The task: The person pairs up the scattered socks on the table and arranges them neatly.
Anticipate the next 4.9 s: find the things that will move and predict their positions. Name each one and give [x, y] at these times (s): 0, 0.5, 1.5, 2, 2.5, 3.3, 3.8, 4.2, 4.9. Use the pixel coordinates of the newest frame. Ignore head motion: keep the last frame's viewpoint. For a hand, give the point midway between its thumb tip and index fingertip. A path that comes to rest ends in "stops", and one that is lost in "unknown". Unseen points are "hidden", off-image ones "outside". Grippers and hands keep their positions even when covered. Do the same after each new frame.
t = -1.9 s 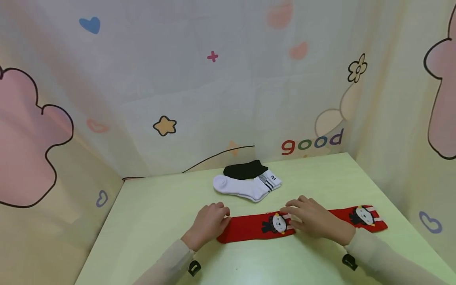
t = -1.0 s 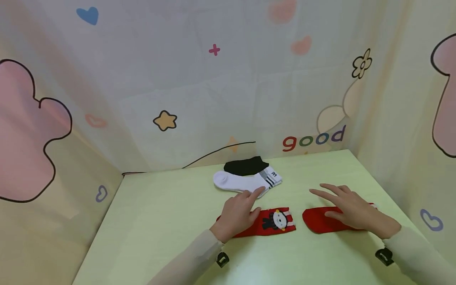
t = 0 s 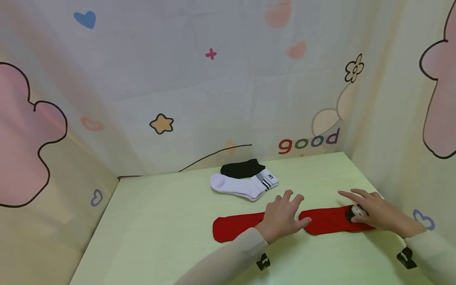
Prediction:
red cartoon sock: [338, 219] [338, 219] [335, 218] [334, 218] [334, 218] [337, 218] [333, 209] [325, 202] [310, 200]
left hand: [303, 205] [313, 211] [314, 219] [314, 221] [314, 222] [312, 216] [309, 209] [300, 202] [283, 198]
right hand: [339, 202] [346, 205] [348, 208] [349, 210] [351, 213] [358, 208] [355, 194] [352, 191] [337, 190]

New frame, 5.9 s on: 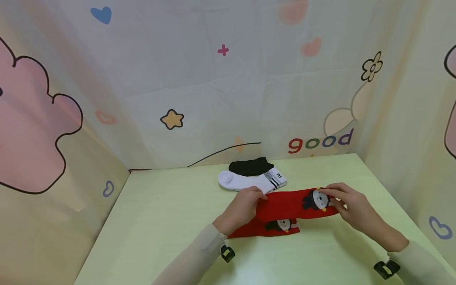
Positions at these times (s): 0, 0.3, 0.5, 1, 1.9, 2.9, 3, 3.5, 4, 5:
red cartoon sock: [294, 204] [285, 206] [278, 208] [266, 211] [258, 219] [259, 221] stops
left hand: [263, 196] [257, 196] [252, 196] [240, 201] [230, 209] [235, 215] [235, 215] [235, 215] [235, 216] [241, 218]
right hand: [322, 194] [313, 195] [307, 196] [293, 199] [282, 206] [283, 210] [284, 210] [285, 211] [286, 212] [278, 218]

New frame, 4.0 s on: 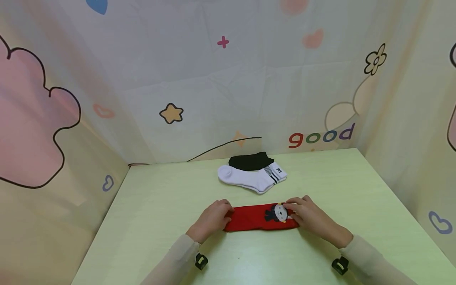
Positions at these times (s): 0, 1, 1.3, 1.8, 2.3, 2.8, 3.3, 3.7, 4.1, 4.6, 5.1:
red cartoon sock: [258, 217] [258, 218] [259, 218] [259, 217] [258, 211] [257, 205] stops
left hand: [235, 211] [240, 213] [241, 218] [240, 218] [240, 213] [239, 207] [239, 205] [239, 205] [237, 199] [219, 178] [204, 175]
right hand: [286, 207] [278, 213] [280, 217] [281, 218] [280, 211] [278, 206] stops

